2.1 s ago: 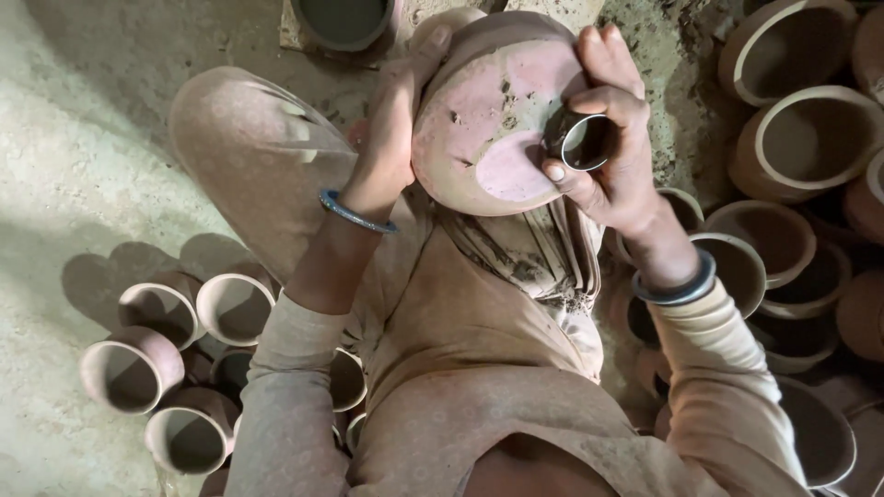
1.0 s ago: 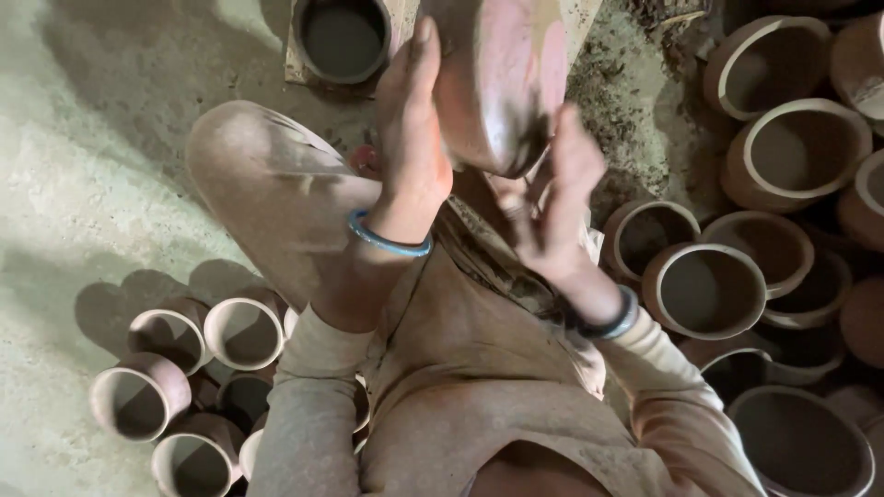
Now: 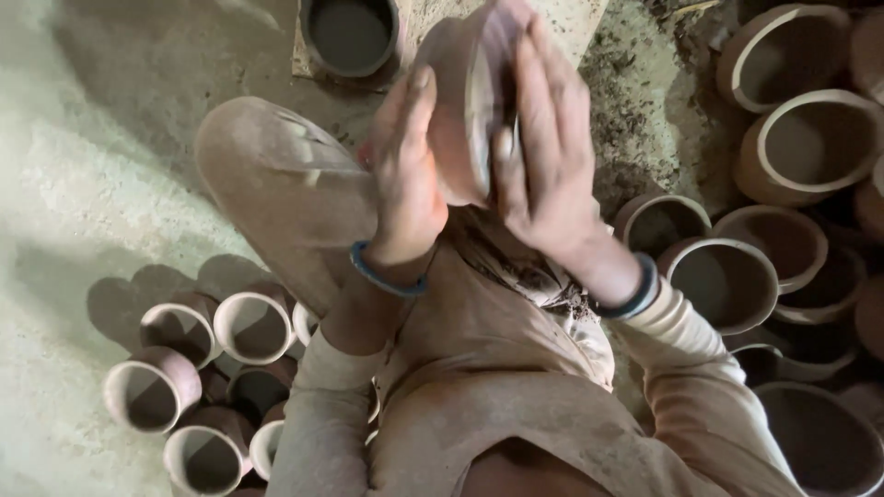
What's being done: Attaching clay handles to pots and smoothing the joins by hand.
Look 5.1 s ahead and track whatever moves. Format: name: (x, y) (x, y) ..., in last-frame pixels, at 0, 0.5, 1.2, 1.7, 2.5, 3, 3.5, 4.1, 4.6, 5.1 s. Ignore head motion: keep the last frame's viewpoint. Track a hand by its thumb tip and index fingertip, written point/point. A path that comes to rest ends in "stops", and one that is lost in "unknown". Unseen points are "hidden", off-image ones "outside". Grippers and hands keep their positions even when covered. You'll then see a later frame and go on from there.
pinkish polished clay pot: (481, 104) (511, 109) (577, 122) (492, 90) (522, 143) (468, 83) (466, 98) (470, 113) (456, 96) (524, 68)
metal ring scraper: (506, 135) (524, 152) (516, 156) (510, 159) (491, 183) (480, 196) hidden hidden (579, 105) (569, 143)
left hand: (416, 89)/(430, 49) (450, 123)/(464, 86) (527, 151)/(525, 158) (415, 80)/(441, 117) (477, 178)/(479, 189) (390, 99)/(420, 78) (407, 130)/(427, 117) (419, 140)/(435, 126) (360, 107)/(384, 69) (447, 100)/(470, 84)
right hand: (510, 134)/(533, 51) (524, 175)/(554, 95) (666, 30)/(628, 14) (504, 186)/(535, 124) (567, 33)/(535, 20) (480, 204)/(504, 149) (461, 148)/(476, 81) (504, 86)/(506, 7) (579, 110)/(600, 59) (555, 157)/(605, 108)

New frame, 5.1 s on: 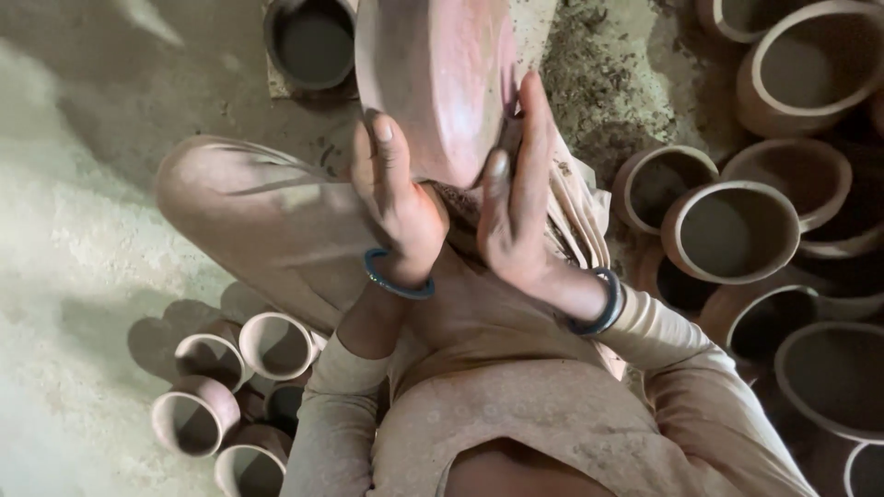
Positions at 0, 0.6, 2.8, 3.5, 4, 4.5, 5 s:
pinkish polished clay pot: (435, 80) (525, 95) (827, 252) (745, 46) stops
metal ring scraper: (508, 141) (698, 175) (852, 223) hidden hidden (474, 61) (583, 78)
grey-brown clay pot: (312, 44) (312, 44) hidden (348, 110) (359, 118) (428, 86) (491, 48)
left hand: (377, 123)/(402, 97) (391, 108)/(426, 74) unknown
right hand: (499, 156)/(535, 98) (718, 161)/(677, 141) (823, 221)/(844, 215) (498, 22)/outside (448, 95)/(441, 68) (465, 43)/(455, 63) (581, 55)/(574, 56)

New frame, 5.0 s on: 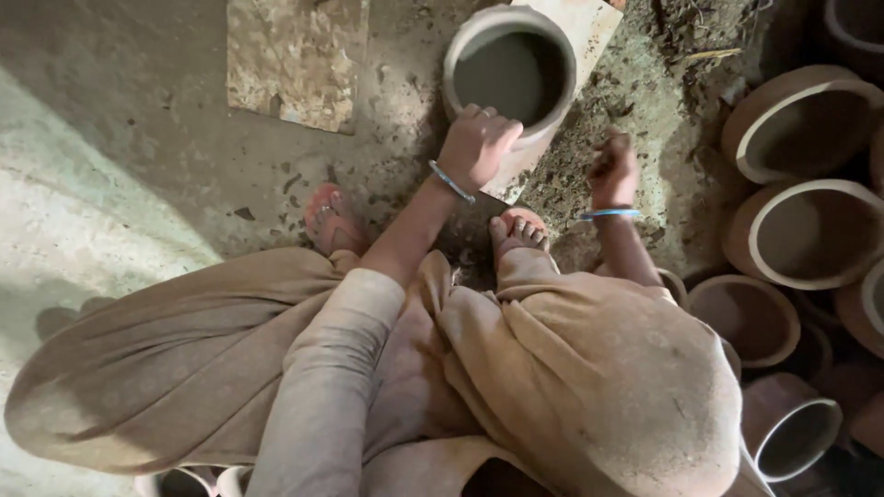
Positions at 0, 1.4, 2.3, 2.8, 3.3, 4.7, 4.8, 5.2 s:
metal ring scraper: (602, 163) (572, 184) (496, 52) (574, 97) (534, 173) (514, 44) (504, 48) (529, 50)
grey-brown clay pot: (510, 80) (509, 98) (502, 122) (502, 114) (493, 100) (506, 114) stops
left hand: (512, 142)/(511, 137) (532, 169)/(535, 139) (467, 183)/(464, 168) (472, 169)/(465, 169) (509, 157)/(507, 154) (481, 179)/(472, 155) (476, 175)/(472, 155) (474, 155)/(471, 153)
right hand: (611, 139)/(603, 128) (559, 174)/(576, 149) (488, 68)/(485, 35) (559, 103)/(562, 80) (528, 178)/(547, 151) (508, 64)/(509, 36) (494, 65)/(493, 35) (523, 66)/(525, 42)

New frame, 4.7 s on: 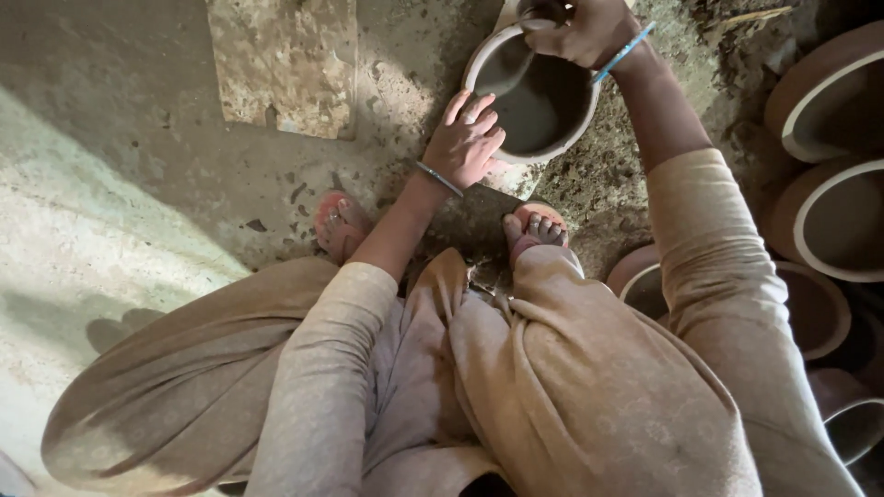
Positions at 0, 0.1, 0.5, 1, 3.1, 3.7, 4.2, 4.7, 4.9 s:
metal ring scraper: (539, 17) (527, 22) (555, 22) (593, 133) (512, 12) (588, 51) (576, 22) (537, 6) (523, 7)
left hand: (505, 166)/(494, 141) (499, 162)/(494, 140) (497, 141)/(493, 138) (523, 157)/(511, 144) (497, 169)/(493, 139) (491, 151)/(481, 137) (498, 150)/(491, 142) stops
right hand: (532, 40)/(533, 7) (516, 42)/(514, 7) (549, 40)/(551, 12) (582, 135)/(602, 107) (502, 48)/(494, 20) (572, 61)/(570, 43) (591, 22)/outside (543, 13)/(538, 4) (535, 4)/outside

